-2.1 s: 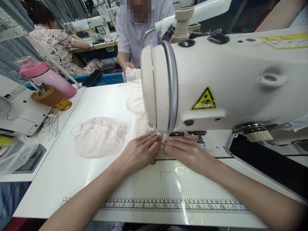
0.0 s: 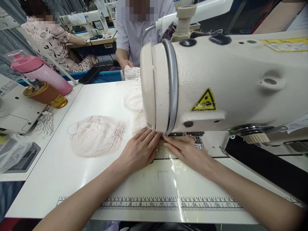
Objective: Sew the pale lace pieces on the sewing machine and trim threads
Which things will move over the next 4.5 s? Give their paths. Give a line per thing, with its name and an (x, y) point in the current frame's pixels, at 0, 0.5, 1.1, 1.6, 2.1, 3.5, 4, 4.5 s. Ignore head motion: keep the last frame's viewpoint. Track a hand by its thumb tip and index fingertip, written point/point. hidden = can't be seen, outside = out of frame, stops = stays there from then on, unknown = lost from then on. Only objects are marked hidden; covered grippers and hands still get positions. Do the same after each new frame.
pale lace piece: (97, 135) (97, 135) (97, 135) (97, 135) (92, 132) outside (104, 159) (166, 176)
left hand: (157, 146)/(162, 135) (157, 145)/(162, 135) (157, 145)/(160, 135) (157, 143)/(156, 132) (101, 139)/(106, 142) outside (94, 129)/(99, 134) (170, 156)/(171, 145)
right hand: (167, 143)/(162, 137) (167, 143)/(162, 136) (169, 144)/(164, 135) (171, 137)/(170, 135) (172, 137)/(169, 134) (174, 138)/(169, 133) (175, 133)/(173, 133) (181, 136)/(173, 137)

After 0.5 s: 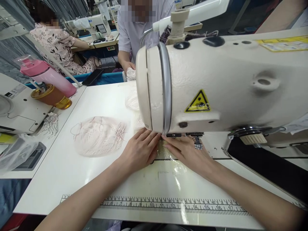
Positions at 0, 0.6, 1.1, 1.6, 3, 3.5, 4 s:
pale lace piece: (100, 135) (100, 135) (100, 135) (93, 132) (7, 110) (104, 158) (166, 176)
left hand: (157, 146)/(162, 136) (157, 146)/(160, 135) (157, 143)/(156, 133) (103, 139)/(107, 142) outside (94, 129)/(99, 134) (170, 157)/(170, 146)
right hand: (167, 144)/(162, 137) (169, 144)/(164, 135) (171, 137)/(171, 135) (172, 138)/(169, 134) (174, 138)/(169, 133) (175, 134)/(173, 134) (182, 136)/(173, 137)

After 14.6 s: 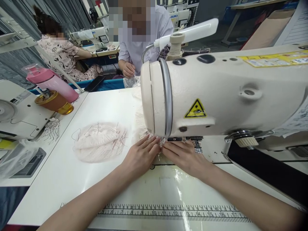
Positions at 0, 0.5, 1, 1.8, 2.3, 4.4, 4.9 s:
pale lace piece: (149, 135) (147, 132) (144, 129) (144, 123) (144, 125) (148, 138) (148, 138)
pale lace piece: (99, 142) (99, 142) (99, 142) (99, 142) (99, 142) (158, 169) (156, 153)
left hand: (155, 149)/(159, 148) (155, 150)/(162, 143) (158, 151)/(162, 141) (160, 151)/(163, 140) (159, 152)/(163, 142) (158, 207)/(167, 201) (165, 178)/(164, 174)
right hand: (172, 149)/(164, 149) (173, 148)/(162, 150) (173, 147)/(163, 146) (174, 146)/(165, 139) (168, 149)/(166, 143) (177, 141)/(170, 139) (172, 154)/(167, 160)

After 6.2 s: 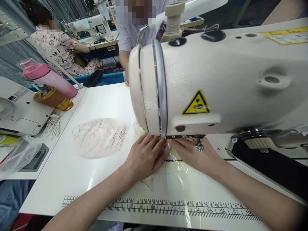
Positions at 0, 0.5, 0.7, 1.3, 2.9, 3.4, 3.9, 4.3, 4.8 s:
pale lace piece: (163, 153) (160, 154) (158, 152) (157, 150) (158, 148) (159, 145) (155, 142) (153, 139) (151, 135)
left hand: (165, 152)/(167, 139) (165, 152)/(168, 136) (167, 161)/(167, 142) (139, 169)/(146, 164) (153, 151)/(166, 139) (158, 152)/(167, 138) (155, 151)/(166, 142) (151, 147)/(161, 139) (155, 150)/(160, 138)
right hand: (185, 147)/(165, 141) (183, 143)/(168, 139) (178, 142)/(169, 140) (175, 146)/(169, 146) (173, 144)/(170, 147) unknown

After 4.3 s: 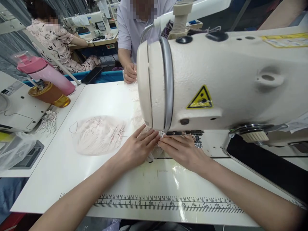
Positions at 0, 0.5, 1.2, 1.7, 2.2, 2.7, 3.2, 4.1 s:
pale lace piece: (152, 137) (150, 133) (150, 132) (149, 131) (150, 128) (149, 127) (147, 131) (148, 128)
left hand: (150, 145)/(160, 137) (154, 148)/(160, 136) (156, 147)/(161, 136) (156, 149)/(164, 136) (152, 146)/(162, 139) (149, 143)/(160, 139) (154, 149)/(147, 155) (157, 155)/(161, 146)
right hand: (173, 144)/(161, 143) (170, 143)/(163, 144) (172, 142)/(165, 142) (172, 141)/(167, 137) (174, 142)/(163, 138) (170, 143)/(163, 144) (162, 158)/(162, 154) (166, 155)/(161, 158)

